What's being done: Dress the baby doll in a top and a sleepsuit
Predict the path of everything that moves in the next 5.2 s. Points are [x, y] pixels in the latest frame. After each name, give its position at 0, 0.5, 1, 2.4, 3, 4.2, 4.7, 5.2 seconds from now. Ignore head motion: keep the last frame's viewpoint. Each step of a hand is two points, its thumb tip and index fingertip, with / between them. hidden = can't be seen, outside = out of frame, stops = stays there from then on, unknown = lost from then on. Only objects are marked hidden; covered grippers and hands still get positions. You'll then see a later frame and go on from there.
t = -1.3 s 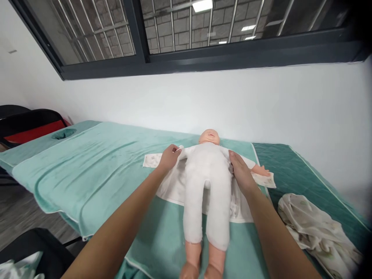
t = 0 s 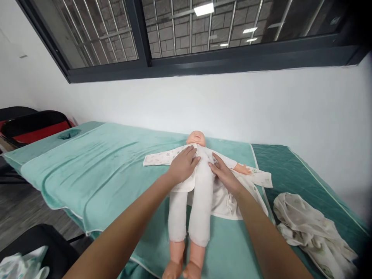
baby doll with white cloth body: [195, 170] [194, 172] [193, 167] [189, 169] [194, 172] [192, 179] stops
white patterned baby top: [189, 172] [184, 158] [188, 156] [213, 173] [200, 166] [195, 165] stops
left hand: [199, 157]/[198, 150] [215, 155]/[213, 153] [229, 167]/[235, 164] [218, 159]/[221, 157] [215, 144]/[213, 145] [176, 160]/[177, 159] [171, 198]/[172, 194] [169, 195]/[170, 198]
right hand: [209, 162]/[212, 153] [209, 164]/[209, 153] [210, 171]/[204, 165] [261, 153]/[270, 159] [215, 168]/[213, 150] [210, 174]/[207, 172] [220, 194]/[223, 183] [221, 195]/[224, 192]

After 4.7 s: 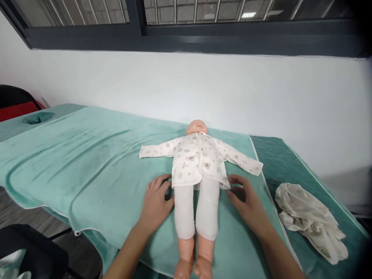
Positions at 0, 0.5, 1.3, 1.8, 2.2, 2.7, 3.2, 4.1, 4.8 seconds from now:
baby doll with white cloth body: [199, 172] [199, 172] [199, 172] [199, 172] [199, 172] [199, 172] [199, 172] [206, 159] [205, 157]
white patterned baby top: [199, 159] [199, 159] [199, 159] [198, 159] [198, 160] [197, 161] [200, 161] [208, 148] [207, 150]
left hand: [174, 192]/[175, 188] [172, 189]/[174, 193] [167, 191]/[169, 188] [164, 191]/[171, 186] [165, 191]/[172, 192] [164, 189]/[170, 183] [167, 174]/[169, 170] [192, 143]/[195, 142] [171, 141]/[171, 140]
right hand: [228, 186]/[230, 175] [228, 188]/[229, 184] [222, 191]/[212, 175] [218, 167]/[214, 159] [202, 137]/[205, 140] [202, 147]/[200, 141] [237, 165]/[236, 164] [229, 147]/[226, 143] [239, 152]/[238, 150]

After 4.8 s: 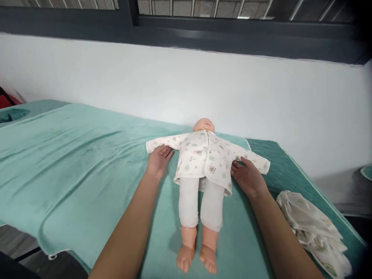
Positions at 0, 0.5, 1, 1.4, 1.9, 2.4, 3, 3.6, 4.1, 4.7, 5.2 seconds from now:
white patterned baby top: [205, 156] [205, 156] [207, 156] [208, 156] [229, 158] [228, 155] [234, 158] [243, 164] [251, 170] [263, 187] hidden
white patterned sleepsuit pants: [312, 230] [312, 230] [312, 230] [312, 230] [312, 230] [312, 230] [312, 230] [312, 230] [312, 230] [312, 230] [300, 239]
left hand: [165, 145]/[166, 145] [152, 147]/[144, 143] [180, 157]/[182, 152] [193, 179]/[196, 169] [164, 159]/[161, 159] [179, 165]/[174, 160] [181, 175]/[179, 167] [173, 174]/[172, 172] [170, 175]/[171, 173] [174, 176]/[173, 175] [236, 246]/[236, 221]
right hand: [239, 158]/[238, 156] [260, 167]/[262, 161] [227, 178]/[235, 164] [215, 184]/[217, 176] [253, 175]/[250, 176] [229, 176]/[231, 170] [229, 181]/[235, 172] [239, 190]/[240, 177] [240, 195]/[242, 185] [281, 216]/[288, 201] [321, 218]/[312, 213]

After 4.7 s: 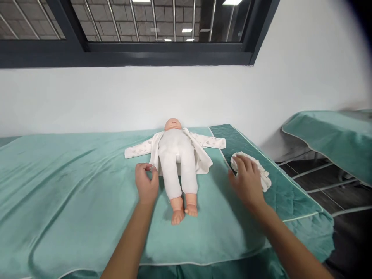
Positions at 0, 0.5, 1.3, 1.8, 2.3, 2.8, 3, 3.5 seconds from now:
white patterned sleepsuit pants: [255, 169] [233, 174] [160, 205] hidden [146, 260] [149, 233] [156, 243] [162, 223]
left hand: [153, 168]/[152, 167] [196, 188]/[195, 176] [146, 183]/[170, 196] [78, 183]/[115, 153] unknown
right hand: [230, 169]/[232, 158] [234, 156]/[234, 156] [190, 216]/[169, 201] unknown

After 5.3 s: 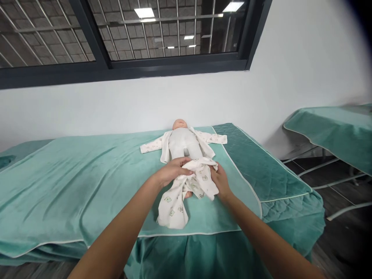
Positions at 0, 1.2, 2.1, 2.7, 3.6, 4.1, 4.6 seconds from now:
white patterned sleepsuit pants: [186, 186] [178, 178] [176, 177] [179, 178] [180, 173] [185, 173] [186, 171]
left hand: [196, 177]/[199, 167] [180, 159]/[182, 159] [179, 151]/[178, 154] [183, 159]/[181, 157] [178, 154]/[182, 152] [184, 160]/[186, 156] [179, 154]/[182, 152]

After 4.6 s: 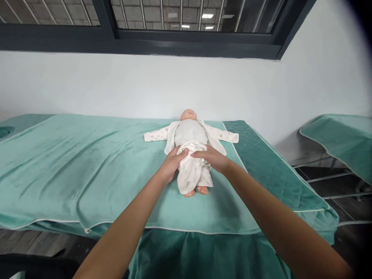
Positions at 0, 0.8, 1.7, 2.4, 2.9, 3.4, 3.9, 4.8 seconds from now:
white patterned sleepsuit pants: [193, 168] [195, 181] [193, 193] [192, 182] [190, 172] [189, 170] [188, 174] [190, 169]
left hand: [189, 150]/[191, 147] [188, 177]/[189, 173] [183, 191]/[183, 189] [181, 167]/[182, 175] [181, 151]/[173, 162] [177, 152]/[176, 160] [178, 161]/[178, 159] [175, 153]/[174, 155]
right hand: [191, 155]/[186, 148] [187, 169]/[191, 167] [187, 185]/[190, 176] [190, 171]/[190, 169] [192, 165]/[193, 164] [190, 161]/[194, 162] [188, 162]/[189, 164] [200, 146]/[204, 148]

